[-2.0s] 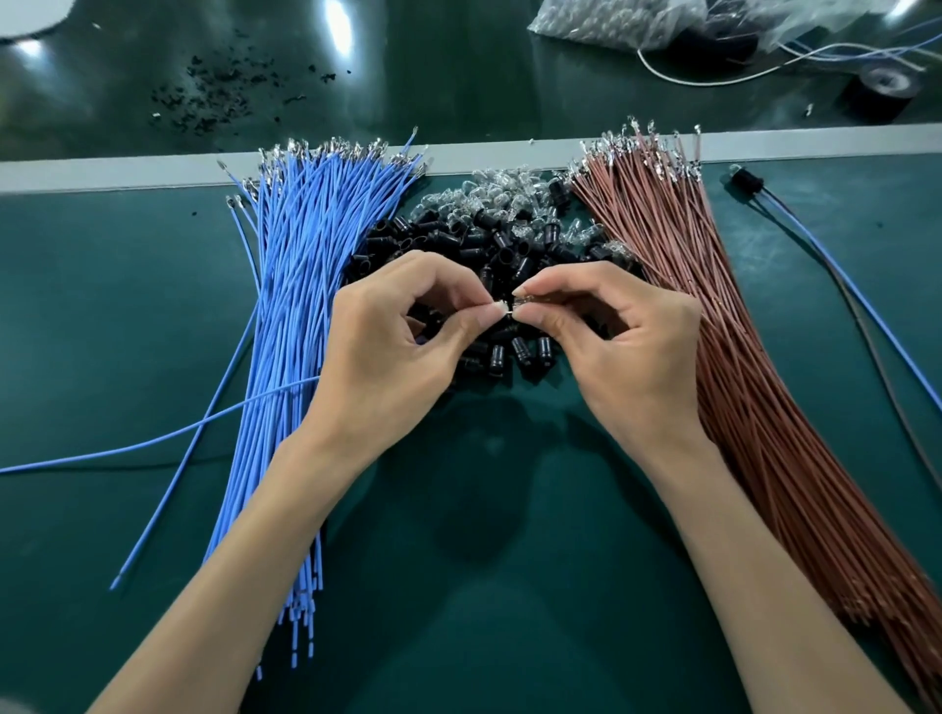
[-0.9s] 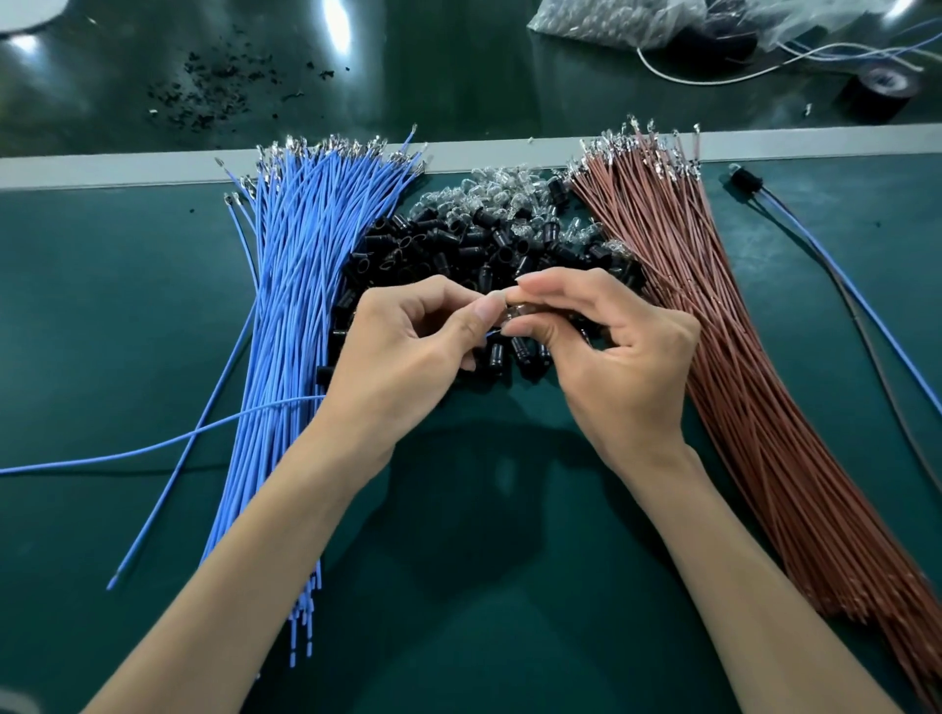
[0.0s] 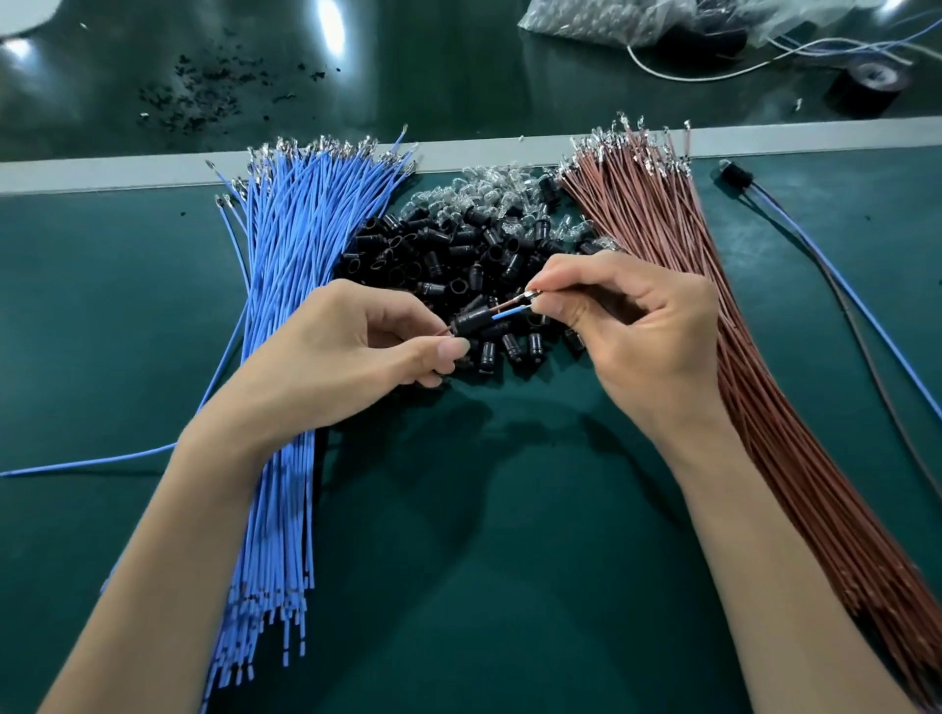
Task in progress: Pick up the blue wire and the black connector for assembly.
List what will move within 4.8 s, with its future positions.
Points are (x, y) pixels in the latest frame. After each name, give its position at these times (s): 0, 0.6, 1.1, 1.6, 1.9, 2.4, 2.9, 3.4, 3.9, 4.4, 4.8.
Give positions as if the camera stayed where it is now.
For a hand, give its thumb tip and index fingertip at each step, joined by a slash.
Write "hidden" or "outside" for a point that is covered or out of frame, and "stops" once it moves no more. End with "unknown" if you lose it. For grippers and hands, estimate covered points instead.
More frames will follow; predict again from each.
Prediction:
black connector with blue and brown wires: (474, 321) (501, 325) (503, 317) (507, 307) (509, 303) (513, 280) (518, 298) (509, 294) (525, 282) (521, 278) (534, 282)
left hand: (470, 341)/(464, 354) (492, 326)/(504, 353) (497, 315)/(501, 352) (502, 293)/(489, 343) (498, 292)/(501, 342) (509, 288)/(513, 316) (506, 294)/(530, 313) (496, 294)/(499, 330) (504, 285)/(535, 288) (493, 298)/(498, 317) (499, 304)/(520, 309)
right hand: (529, 293)/(536, 262) (515, 313)/(532, 285) (515, 314)/(523, 287) (525, 299)/(522, 275) (526, 290)/(524, 264) (511, 273)/(525, 216) (526, 268)/(531, 230) (516, 271)/(506, 230) (513, 268)/(514, 228) (487, 277)/(525, 257) (511, 276)/(541, 260)

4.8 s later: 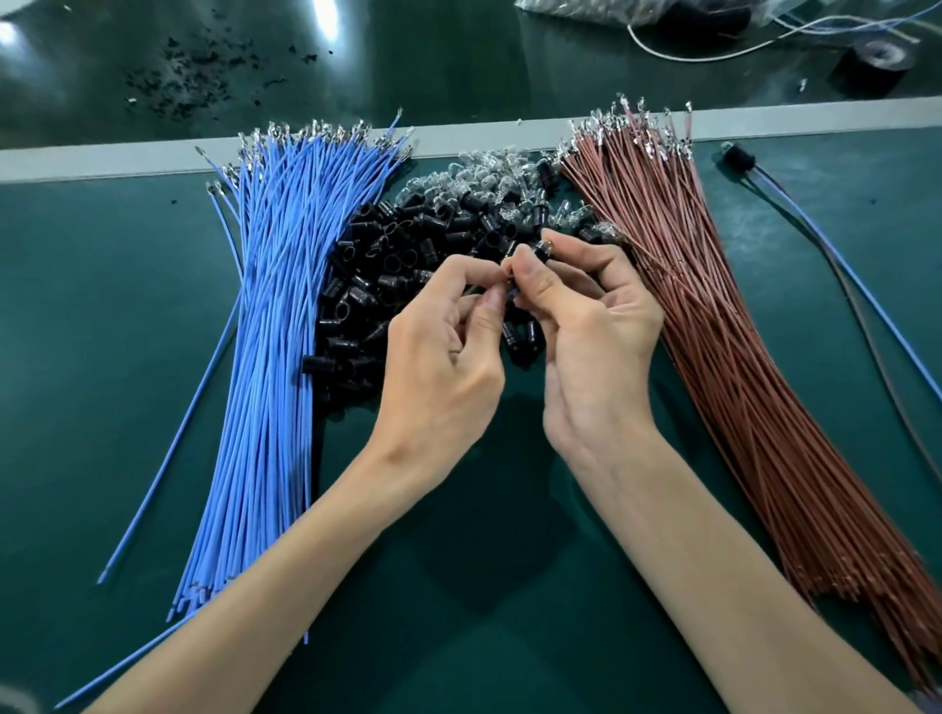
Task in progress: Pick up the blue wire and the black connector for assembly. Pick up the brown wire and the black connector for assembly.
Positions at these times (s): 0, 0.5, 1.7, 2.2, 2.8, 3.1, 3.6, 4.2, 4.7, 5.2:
black connector with blue and brown wires: (530, 259) (518, 277) (563, 303) (881, 154) (837, 243) (815, 286) stops
brown wire: hidden hidden hidden hidden hidden hidden (639, 221) (631, 177) (507, 170) (557, 173)
left hand: (496, 289)/(517, 294) (493, 283)/(489, 289) (534, 337)/(535, 326) (592, 420)/(611, 390) (618, 362)/(610, 367) (530, 347)/(516, 364) (531, 340)/(519, 355) (634, 334)/(645, 373) (497, 262)/(505, 247) (453, 285)/(448, 264)
right hand: (508, 260)/(539, 243) (513, 260)/(532, 246) (642, 144)/(642, 109) (680, 80)/(663, 64) (654, 136)/(657, 120) (610, 198)/(623, 178) (633, 187)/(636, 179) (697, 25)/(683, 46) (463, 231)/(458, 249) (515, 204)/(515, 206)

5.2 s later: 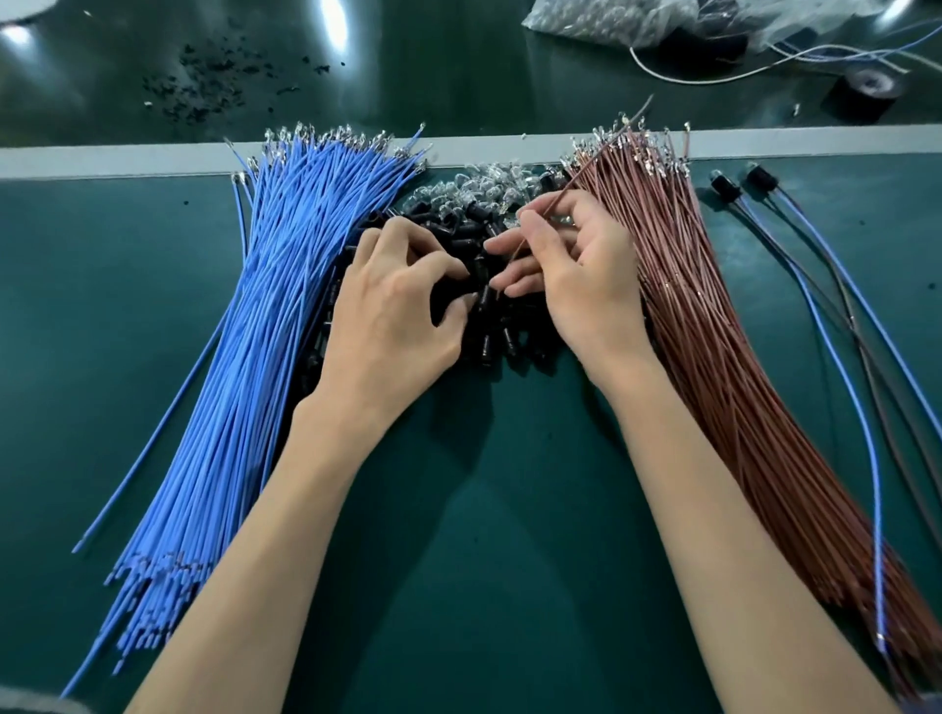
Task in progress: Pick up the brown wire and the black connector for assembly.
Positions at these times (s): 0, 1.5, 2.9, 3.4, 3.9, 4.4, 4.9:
brown wire: (567, 187) (572, 215) (571, 189) (572, 189) (508, 224) (458, 300) (451, 310)
black connector: (459, 287) (484, 277) (494, 268) (508, 271) (491, 254) (474, 244) (452, 238)
left hand: (460, 293)/(456, 272) (500, 276)/(486, 263) (494, 264)/(502, 253) (515, 277)/(517, 265) (490, 241)/(502, 254) (474, 228)/(481, 234) (451, 215)/(458, 227)
right hand: (524, 215)/(525, 218) (494, 261)/(513, 245) (510, 237)/(514, 242) (533, 211)/(528, 229) (435, 347)/(448, 367) (445, 392)/(459, 405) (448, 394)/(470, 409)

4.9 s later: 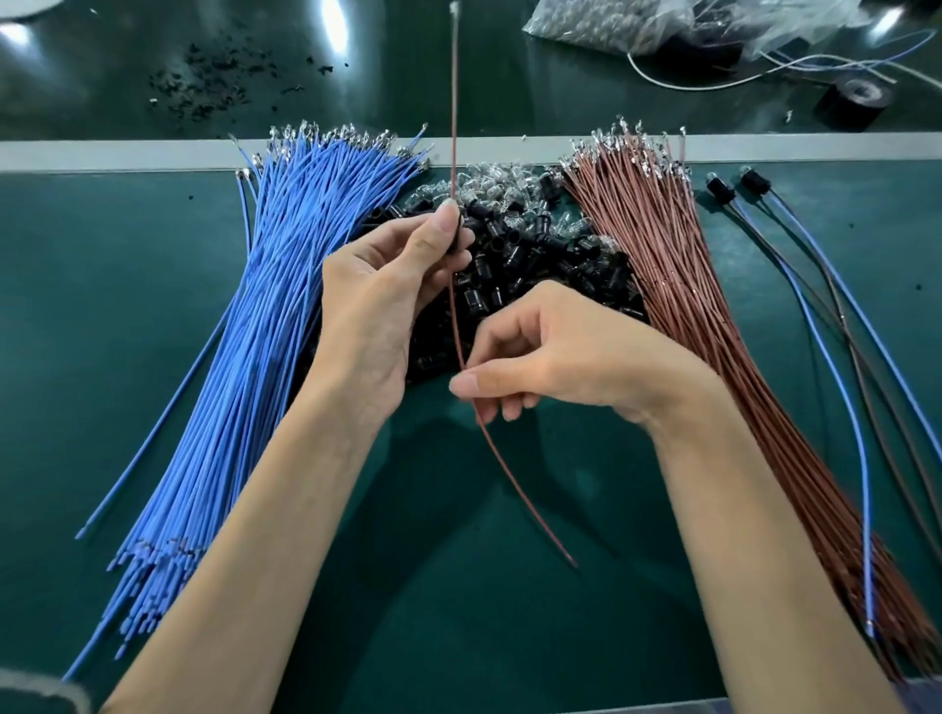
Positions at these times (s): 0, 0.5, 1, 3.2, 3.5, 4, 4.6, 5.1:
brown wire: (453, 302) (439, 362) (442, 416) (435, 484) (415, 473) (402, 488) (410, 474) (414, 481)
black connector: (455, 233) (462, 231) (435, 219) hidden (466, 259) (485, 266) (467, 251) (476, 259)
blue wire: hidden hidden hidden hidden (531, 172) (607, 108) (624, 87) (597, 94)
left hand: (454, 210)/(460, 221) (460, 215)/(471, 231) (429, 203)/(440, 217) (462, 268)/(477, 279) (467, 249)/(471, 239) (480, 259)/(486, 237) (476, 256)/(476, 231) (492, 266)/(486, 243)
right hand: (449, 384)/(471, 400) (420, 348)/(438, 363) (417, 341)/(428, 356) unknown

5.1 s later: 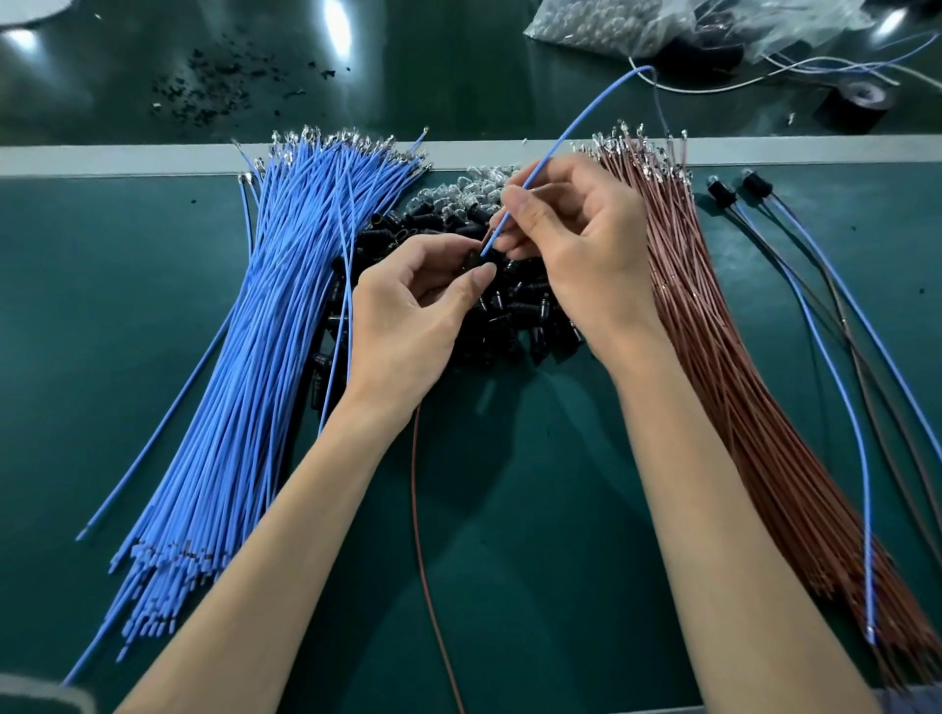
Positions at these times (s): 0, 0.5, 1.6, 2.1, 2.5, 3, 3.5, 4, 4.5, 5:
brown wire: (414, 486) (415, 489) (445, 479) (453, 487) (465, 485) (466, 451) (478, 449) (456, 463) (449, 452) (416, 449)
black connector: (475, 264) (487, 267) (486, 264) (495, 277) (482, 252) (468, 235) (471, 233) (448, 225) (440, 229) (432, 236)
blue wire: (596, 100) (598, 110) (549, 151) (536, 165) (490, 196) (454, 280) (461, 292) (424, 366) (425, 430) (407, 449)
left hand: (492, 270)/(486, 247) (500, 271)/(493, 251) (498, 270)/(483, 249) (510, 279)/(497, 257) (499, 257)/(481, 244) (474, 235)/(457, 228) (475, 236)/(462, 224) (451, 220)/(443, 210) (442, 219)/(435, 214) (427, 203)/(447, 211)
right hand: (509, 191)/(513, 190) (503, 212)/(512, 220) (488, 206)/(497, 231) (489, 200)/(507, 229) (450, 298)/(494, 282) (395, 385)/(423, 358) (439, 335)/(452, 359) (399, 436)/(424, 436) (397, 368)/(420, 392) (400, 383)/(421, 395)

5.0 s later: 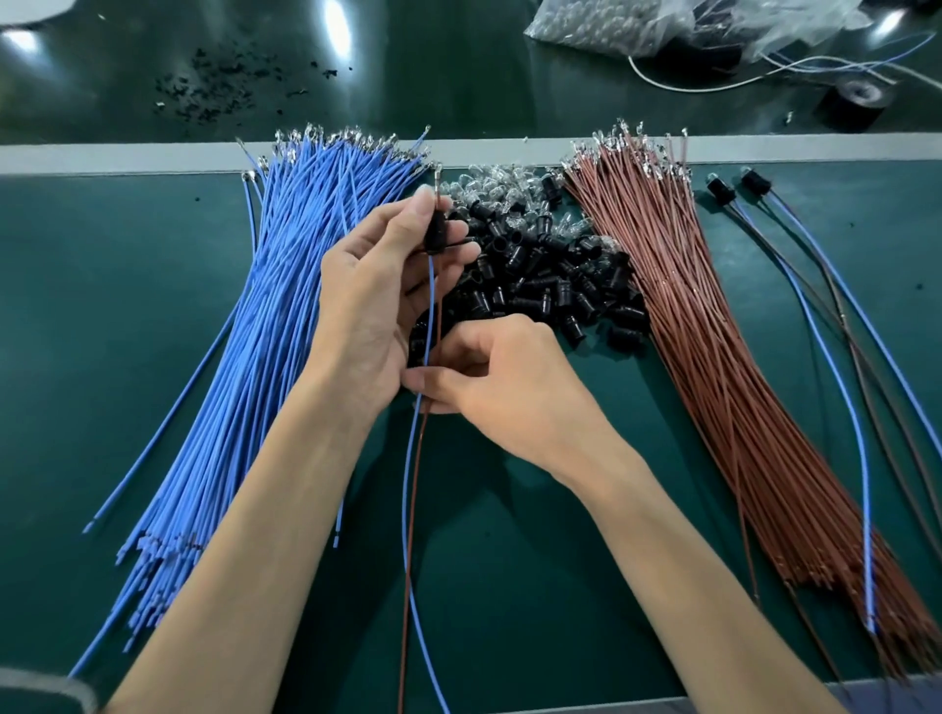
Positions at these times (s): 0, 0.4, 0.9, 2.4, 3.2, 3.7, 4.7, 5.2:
brown wire: (419, 442) (415, 448) (363, 490) (318, 607) (312, 657) (343, 563) (391, 416) (396, 411)
black connector: (436, 231) (452, 253) (474, 274) (467, 281) hidden hidden (500, 292) (496, 296)
blue wire: (411, 442) (398, 448) (368, 475) (327, 600) (320, 629) (308, 652) (402, 402) (407, 398)
left hand: (430, 198)/(450, 206) (458, 217)/(462, 226) (499, 265)/(496, 262) (487, 250)/(489, 256) (469, 238)/(490, 249) (477, 244)/(497, 257) (504, 272)/(521, 314) (503, 279)/(522, 284)
right hand: (404, 377)/(424, 388) (424, 352)/(438, 369) (489, 248)/(492, 245) (506, 232)/(499, 231) (494, 246)/(498, 243) (488, 241)/(499, 253) (527, 235)/(528, 221) (524, 236)/(531, 222)

